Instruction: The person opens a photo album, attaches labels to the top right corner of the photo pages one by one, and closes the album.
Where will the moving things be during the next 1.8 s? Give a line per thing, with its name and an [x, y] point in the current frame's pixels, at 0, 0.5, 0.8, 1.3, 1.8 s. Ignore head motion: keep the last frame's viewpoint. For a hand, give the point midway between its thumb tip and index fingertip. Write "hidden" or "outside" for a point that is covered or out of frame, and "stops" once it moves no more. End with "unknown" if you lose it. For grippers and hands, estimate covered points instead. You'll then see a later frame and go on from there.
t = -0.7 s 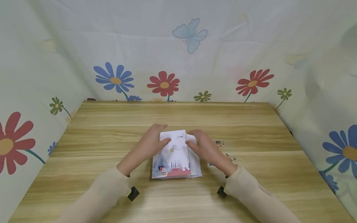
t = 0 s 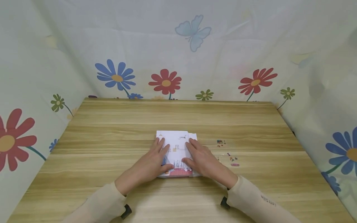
left hand: [168, 154] [168, 154] [168, 155] [164, 150] [150, 140]
right hand: [181, 150] [183, 150] [183, 150] [184, 148] [189, 141]

